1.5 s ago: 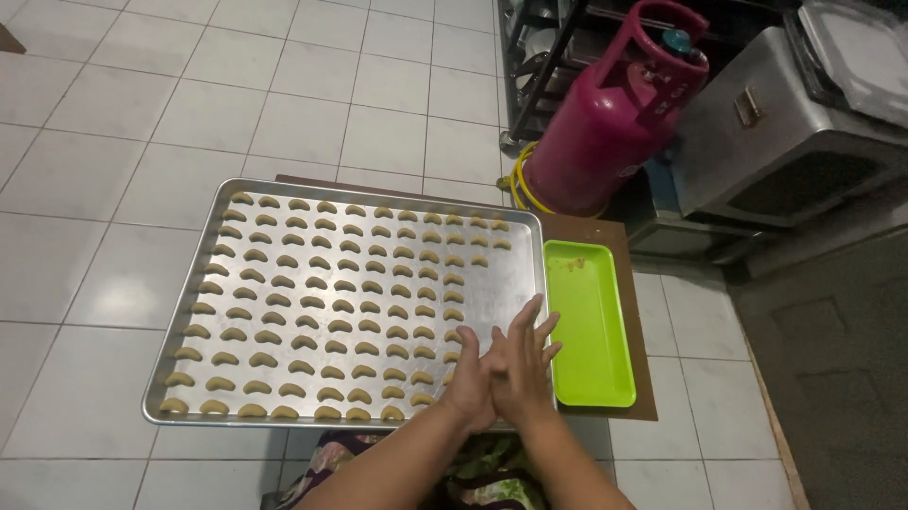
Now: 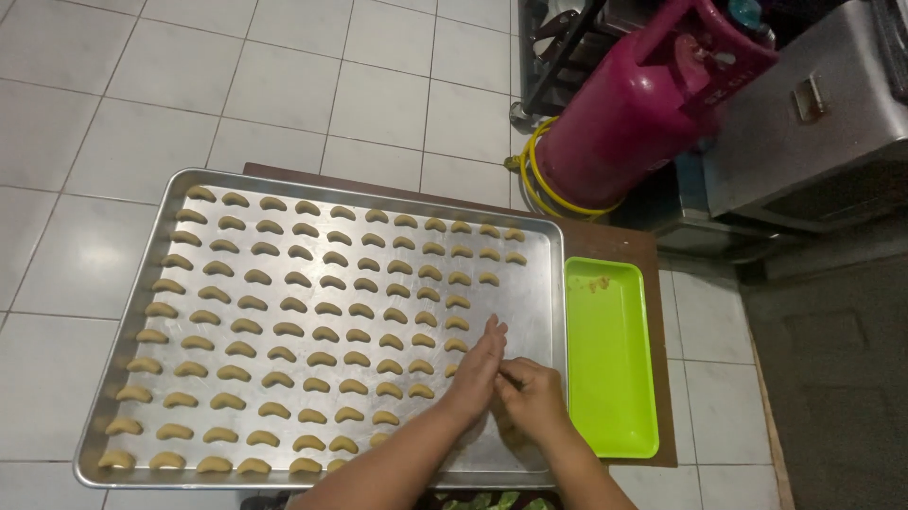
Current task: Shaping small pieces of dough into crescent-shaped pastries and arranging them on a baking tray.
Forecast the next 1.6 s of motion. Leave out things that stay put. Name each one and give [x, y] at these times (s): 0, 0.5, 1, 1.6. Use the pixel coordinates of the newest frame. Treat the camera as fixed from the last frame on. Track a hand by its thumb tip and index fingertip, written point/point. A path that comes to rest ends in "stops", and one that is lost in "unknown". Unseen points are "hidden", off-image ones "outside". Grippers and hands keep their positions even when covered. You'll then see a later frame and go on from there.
left hand: [496, 334]/[492, 315] [426, 310]/[431, 295] [438, 332]/[444, 318] [465, 381]/[511, 388]
right hand: [497, 380]/[487, 369] [490, 305]/[494, 297] [491, 416]/[495, 393] [477, 455]/[473, 433]

